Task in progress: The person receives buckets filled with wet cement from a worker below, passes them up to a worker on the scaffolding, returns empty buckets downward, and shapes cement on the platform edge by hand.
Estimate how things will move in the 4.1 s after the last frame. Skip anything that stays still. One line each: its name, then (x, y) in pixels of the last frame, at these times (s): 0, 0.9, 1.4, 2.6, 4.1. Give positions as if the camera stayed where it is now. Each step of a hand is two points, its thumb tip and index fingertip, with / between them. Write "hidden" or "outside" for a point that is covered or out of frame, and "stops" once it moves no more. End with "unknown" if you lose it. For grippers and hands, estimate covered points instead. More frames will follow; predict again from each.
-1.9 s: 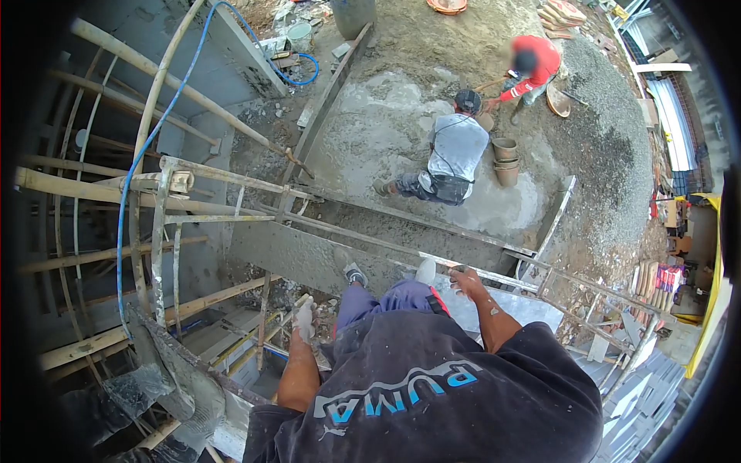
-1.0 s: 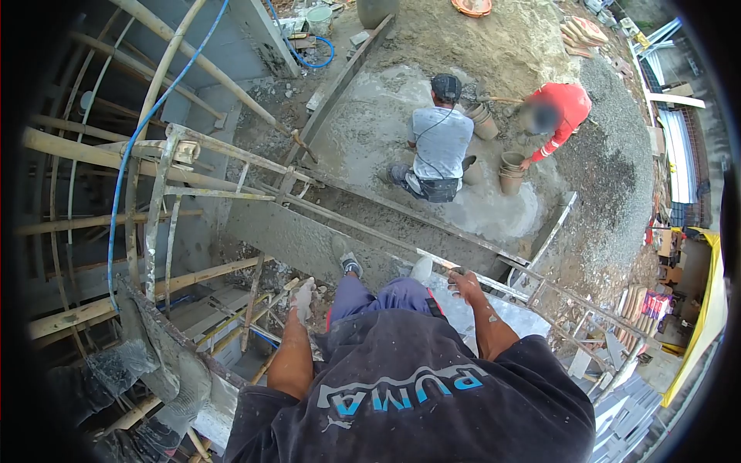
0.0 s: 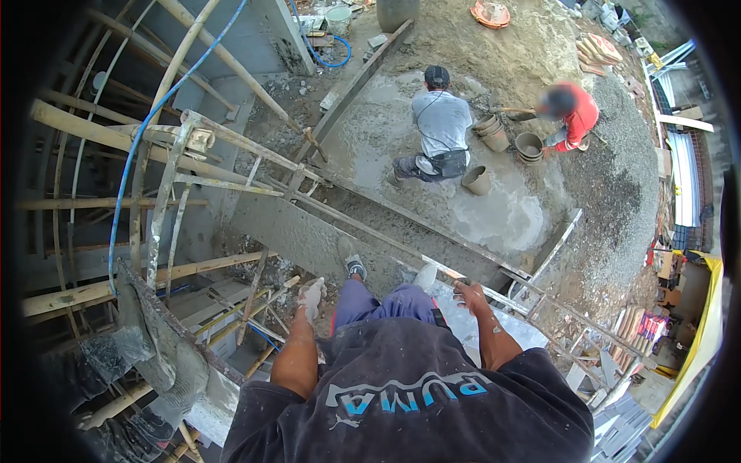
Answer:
cement-coated bucket with wire handle: hidden hidden (354, 133) (324, 196) hidden
left hand: (321, 278)/(323, 285) (315, 237)/(315, 245) (319, 246)/(319, 249) (320, 208)/(316, 206) unknown
right hand: (457, 283)/(456, 285) (391, 263)/(396, 265) (391, 273)/(393, 277) (393, 301)/(392, 303) (419, 278)/(417, 265)

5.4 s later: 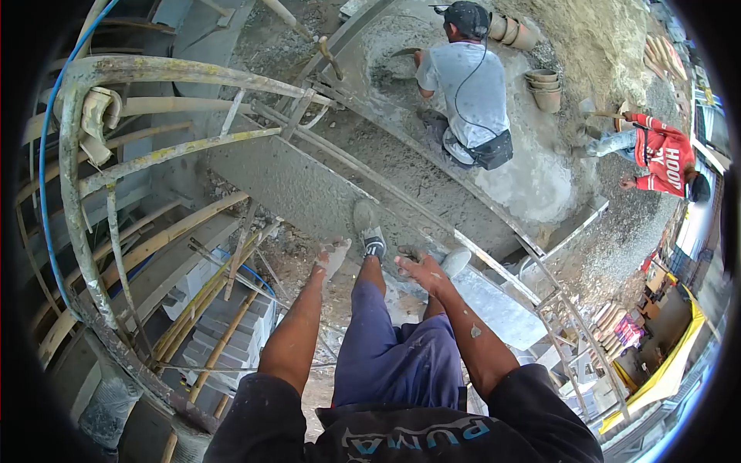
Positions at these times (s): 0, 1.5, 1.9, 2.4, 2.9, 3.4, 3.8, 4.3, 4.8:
cement-coated bucket with wire handle: (403, 66) (428, 337) hidden hidden hidden hidden hidden hidden hidden
left hand: (349, 239)/(343, 240) (264, 318)/(260, 326) unknown
right hand: (399, 259)/(404, 253) (396, 291)/(393, 285) outside unknown

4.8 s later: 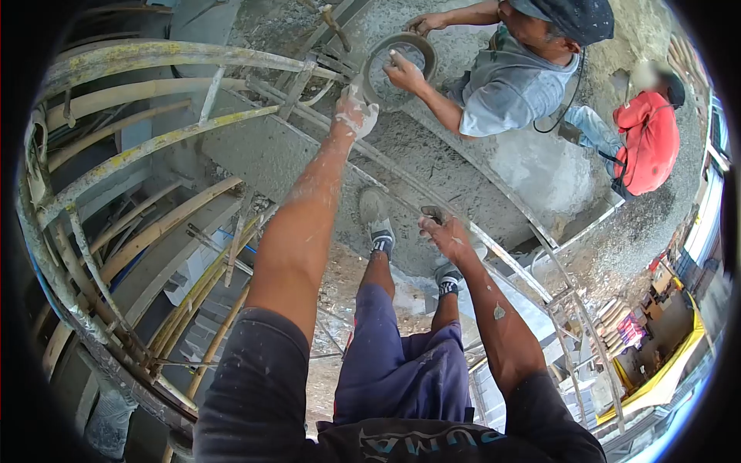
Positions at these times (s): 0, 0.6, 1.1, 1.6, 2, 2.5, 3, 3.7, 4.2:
cement-coated bucket with wire handle: (399, 67) (353, 150) hidden hidden hidden hidden hidden hidden hidden
left hand: (373, 107)/(360, 81) (354, 189)/(337, 166) unknown
right hand: (423, 220)/(427, 215) (412, 266)/(416, 254) (372, 434)/(341, 401) unknown

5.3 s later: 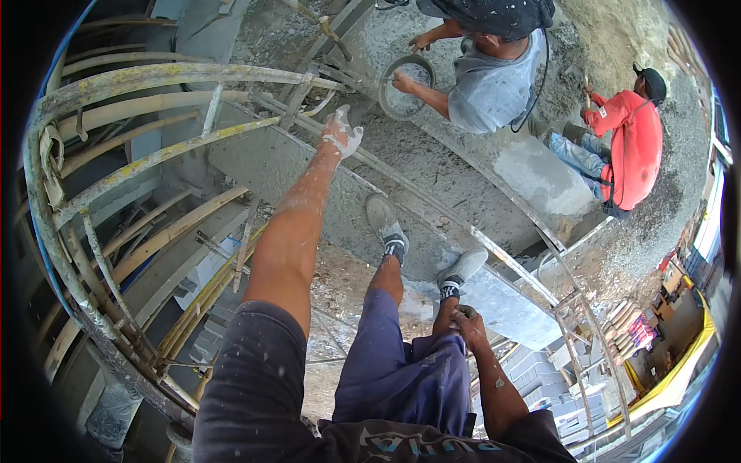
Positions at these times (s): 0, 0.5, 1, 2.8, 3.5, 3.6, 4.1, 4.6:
cement-coated bucket with wire handle: (406, 88) (406, 88) (379, 137) hidden hidden hidden hidden hidden
left hand: (357, 130)/(344, 106) (366, 147)/(349, 120) (358, 164)/(361, 155) unknown
right hand: (455, 312)/(454, 309) (493, 319)/(491, 314) (497, 345)/(495, 341) unknown

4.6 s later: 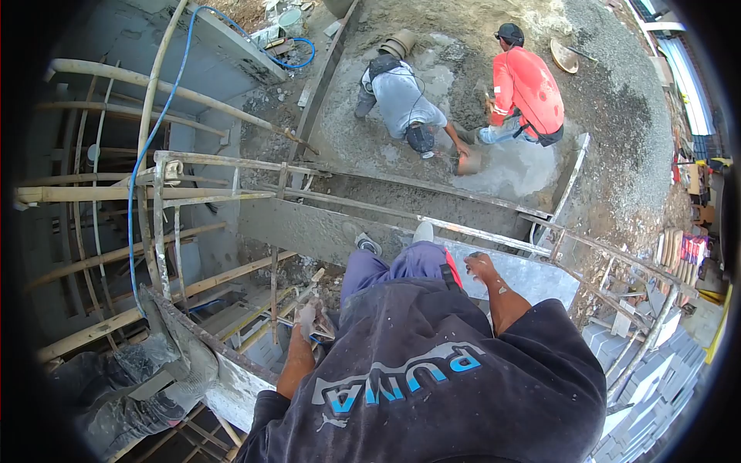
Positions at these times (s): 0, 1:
left hand: (315, 295)/(319, 301) (305, 278)/(306, 279)
right hand: (464, 258)/(466, 266) (417, 236)/(422, 241)

